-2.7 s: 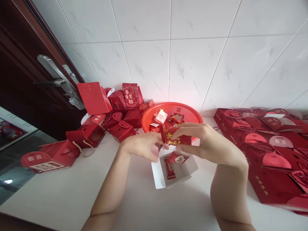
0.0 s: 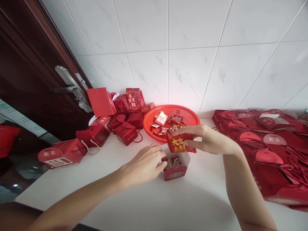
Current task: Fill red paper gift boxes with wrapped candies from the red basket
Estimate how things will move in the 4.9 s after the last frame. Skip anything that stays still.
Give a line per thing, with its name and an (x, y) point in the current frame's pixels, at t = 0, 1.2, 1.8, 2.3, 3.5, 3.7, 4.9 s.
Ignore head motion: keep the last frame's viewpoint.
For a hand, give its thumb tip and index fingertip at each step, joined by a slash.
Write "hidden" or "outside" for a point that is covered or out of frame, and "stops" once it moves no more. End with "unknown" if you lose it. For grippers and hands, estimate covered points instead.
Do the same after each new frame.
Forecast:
small red gift box: (175, 167) (174, 167) (174, 166) (173, 166) (184, 160) (185, 160) hidden
left hand: (165, 161)/(162, 166) (163, 165)/(169, 148) (176, 167)/(179, 148) (170, 158)/(173, 153) (181, 155)/(182, 152) (180, 154)/(183, 153) (181, 160)/(182, 162)

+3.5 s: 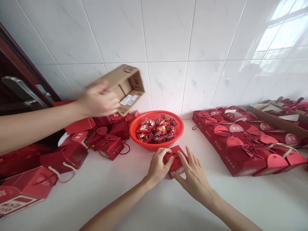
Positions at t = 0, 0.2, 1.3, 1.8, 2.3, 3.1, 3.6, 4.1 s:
small red gift box: (175, 160) (176, 160) hidden hidden (261, 119) hidden hidden hidden
red gift box with cord handle: (110, 146) (110, 146) (110, 146) (110, 146) (110, 146) (110, 146) (117, 150) (144, 176)
left hand: (171, 156)/(172, 154) (170, 155)/(173, 154) (173, 161)/(173, 163) (173, 161)/(172, 166) (173, 162)/(174, 167) (119, 144)/(124, 139) (113, 144)/(111, 140) (138, 157)/(146, 157)

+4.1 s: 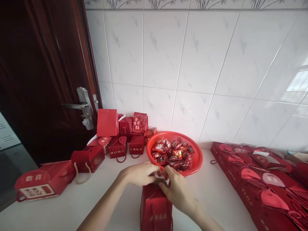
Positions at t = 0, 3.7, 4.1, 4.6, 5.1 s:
red gift box with cord handle: (156, 205) (165, 205) (168, 203) (169, 207) (168, 205)
left hand: (154, 179)/(161, 182) (159, 200)/(166, 178) (166, 197)/(166, 172) (155, 213)/(164, 178) (153, 215)/(159, 183)
right hand: (163, 184)/(161, 179) (175, 210)/(173, 212) (177, 211)/(176, 183) (177, 218)/(182, 189) (177, 215)/(181, 185)

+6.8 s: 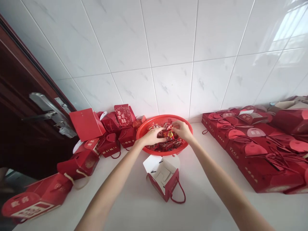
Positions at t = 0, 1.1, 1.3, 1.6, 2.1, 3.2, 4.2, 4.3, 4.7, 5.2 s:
gold and red wrapped candy: (169, 134) (165, 126) (165, 124) (165, 126) (168, 127) (178, 124) stops
left hand: (166, 140)/(166, 130) (163, 130)/(165, 122) (160, 126)/(162, 122) (163, 127)/(161, 121) (167, 129)/(167, 127) (148, 142)/(156, 139) (157, 132)/(157, 130) (157, 129)/(156, 129) (157, 131)/(159, 123) unknown
right hand: (173, 129)/(170, 126) (170, 128)/(169, 126) (170, 126)/(169, 126) (169, 125)/(173, 125) (168, 127)/(171, 125) (178, 119)/(178, 120) stops

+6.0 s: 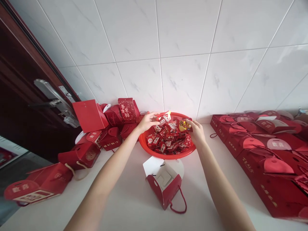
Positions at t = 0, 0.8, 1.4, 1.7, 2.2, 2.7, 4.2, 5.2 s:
left hand: (160, 124)/(160, 115) (162, 130)/(164, 125) (160, 135)/(163, 129) (163, 134)/(166, 129) (165, 128)/(166, 123) (161, 123)/(162, 118) (166, 125)/(170, 119) (155, 126)/(157, 120)

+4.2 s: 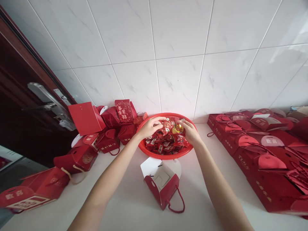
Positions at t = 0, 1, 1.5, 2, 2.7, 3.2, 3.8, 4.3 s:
gold and red wrapped candy: (178, 129) (178, 126) (179, 126) (180, 126) (179, 126) (174, 130) (175, 135) (179, 133)
orange wrapped candy: hidden (155, 126) (155, 126) (154, 124) (153, 120) (158, 121) (162, 129) (157, 132)
red candy packet with white logo: hidden hidden hidden hidden (160, 132) (163, 135) (168, 133) (172, 131)
left hand: (163, 125)/(167, 120) (153, 127)/(154, 120) (157, 140)/(164, 138) (161, 139)/(160, 135) (157, 128)/(158, 121) (164, 129)/(165, 120) (170, 135)/(170, 123) (162, 123)/(165, 126)
right hand: (177, 121)/(178, 123) (179, 125)/(180, 122) (178, 123)/(181, 122) (179, 123)/(181, 121) (177, 123)/(179, 122) (173, 125)/(174, 123) (169, 131)/(169, 126) (173, 125)/(175, 124)

